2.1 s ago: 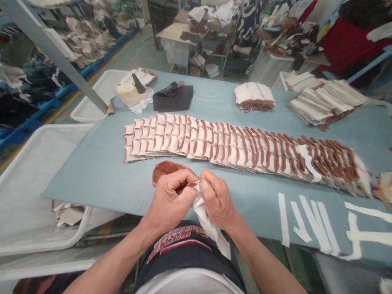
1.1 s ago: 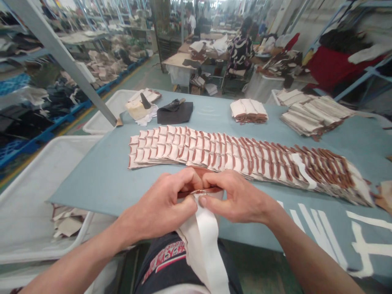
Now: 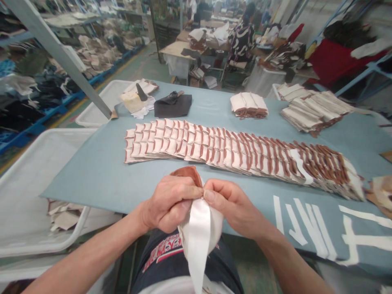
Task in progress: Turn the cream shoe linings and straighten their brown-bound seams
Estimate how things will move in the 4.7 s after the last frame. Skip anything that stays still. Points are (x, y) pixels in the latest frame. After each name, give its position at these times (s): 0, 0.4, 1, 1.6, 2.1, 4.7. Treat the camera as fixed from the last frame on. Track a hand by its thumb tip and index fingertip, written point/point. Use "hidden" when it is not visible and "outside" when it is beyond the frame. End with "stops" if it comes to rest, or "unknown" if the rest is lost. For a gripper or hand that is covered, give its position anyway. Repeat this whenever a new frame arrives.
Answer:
cream shoe lining with brown binding: (195, 208) (199, 205) (196, 207) (195, 213) (194, 230) (22, 173)
left hand: (189, 202)/(202, 204) (199, 195)/(187, 208) (207, 216)/(185, 222) (218, 228)/(177, 238) (194, 266)/(144, 274) (81, 157)/(78, 156)
right hand: (200, 193)/(209, 207) (211, 195)/(209, 207) (208, 211)/(204, 223) (204, 221)/(216, 225) (242, 184)/(225, 198) unknown

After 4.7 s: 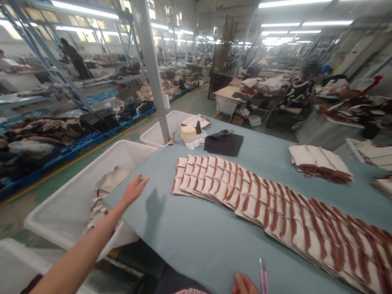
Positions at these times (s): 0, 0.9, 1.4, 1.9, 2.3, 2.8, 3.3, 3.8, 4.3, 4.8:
cream shoe lining with brown binding: hidden (147, 179) (244, 239) outside outside (283, 290) outside outside outside outside
left hand: (149, 177)/(146, 175) (160, 173)/(160, 177) (233, 229)/(224, 257) (273, 289)/(283, 270) (271, 284)/(272, 279) outside outside outside outside outside

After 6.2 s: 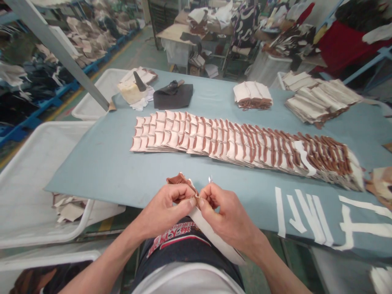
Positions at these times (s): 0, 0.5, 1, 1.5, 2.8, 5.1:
cream shoe lining with brown binding: (197, 214) (195, 209) (201, 217) (193, 215) (183, 208) hidden
white ribbon strip: (304, 158) (304, 158) (304, 158) (304, 158) (304, 158) (299, 141)
left hand: (196, 201)/(190, 212) (198, 205)/(192, 218) (196, 204)/(191, 222) (188, 204)/(183, 221) (180, 192)/(175, 206) unknown
right hand: (203, 201)/(204, 208) (203, 208)/(202, 215) (206, 203)/(204, 205) (196, 201)/(194, 211) (185, 190)/(188, 193) (297, 146)/(301, 146)

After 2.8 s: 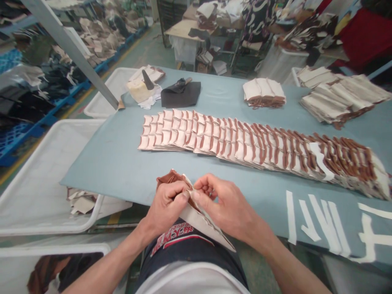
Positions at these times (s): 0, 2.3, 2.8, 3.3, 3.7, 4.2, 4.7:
cream shoe lining with brown binding: (191, 211) hidden hidden (222, 174) (207, 188) (191, 190) (200, 197)
white ribbon strip: (320, 160) (303, 146) (307, 153) (278, 159) (220, 173) (217, 194) (213, 190)
right hand: (194, 192)/(196, 195) (312, 148)/(316, 148) (311, 147)/(309, 148) (298, 137)/(282, 149) (223, 155)/(222, 169) (213, 169)/(211, 177) (217, 179)/(214, 182)

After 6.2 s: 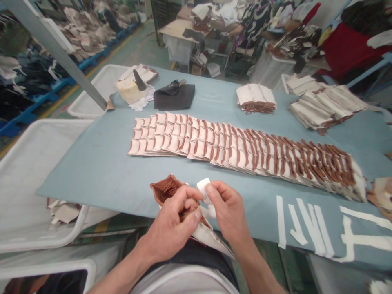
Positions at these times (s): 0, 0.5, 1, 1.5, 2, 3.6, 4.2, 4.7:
cream shoe lining with brown binding: (190, 219) (181, 211) (184, 207) (177, 207) (174, 202) (180, 203) (192, 203) (190, 214)
white ribbon strip: (205, 193) (196, 202) (198, 210) (195, 209) (192, 206) (200, 213) (206, 213) (198, 222)
left hand: (200, 209)/(200, 207) (192, 208)/(185, 221) (196, 194)/(183, 215) (189, 194)/(177, 217) (186, 194)/(176, 213) (192, 197)/(193, 201) (198, 193)/(197, 202) (182, 200)/(192, 206)
right hand: (206, 185)/(202, 196) (197, 195)/(196, 207) (201, 201)/(201, 210) (196, 199)/(198, 208) (191, 199)/(193, 206) unknown

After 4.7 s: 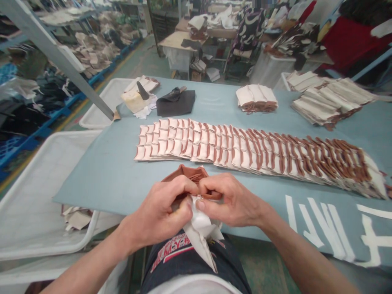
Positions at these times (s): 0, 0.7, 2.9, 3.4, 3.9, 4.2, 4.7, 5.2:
cream shoe lining with brown binding: (193, 211) (202, 214) (243, 206) (251, 244) (235, 237) (227, 255) (205, 269) (202, 279)
white ribbon strip: (201, 219) (199, 236) hidden hidden (209, 237) (202, 271) (183, 290) outside
left hand: (185, 198)/(195, 203) (190, 210)/(200, 211) unknown
right hand: (198, 203)/(215, 205) (201, 211)/(210, 210) (237, 246)/(234, 235) (241, 236)/(248, 223) (268, 251)/(267, 232) (243, 245)/(251, 235) (209, 226)/(222, 233) (216, 234)/(223, 234)

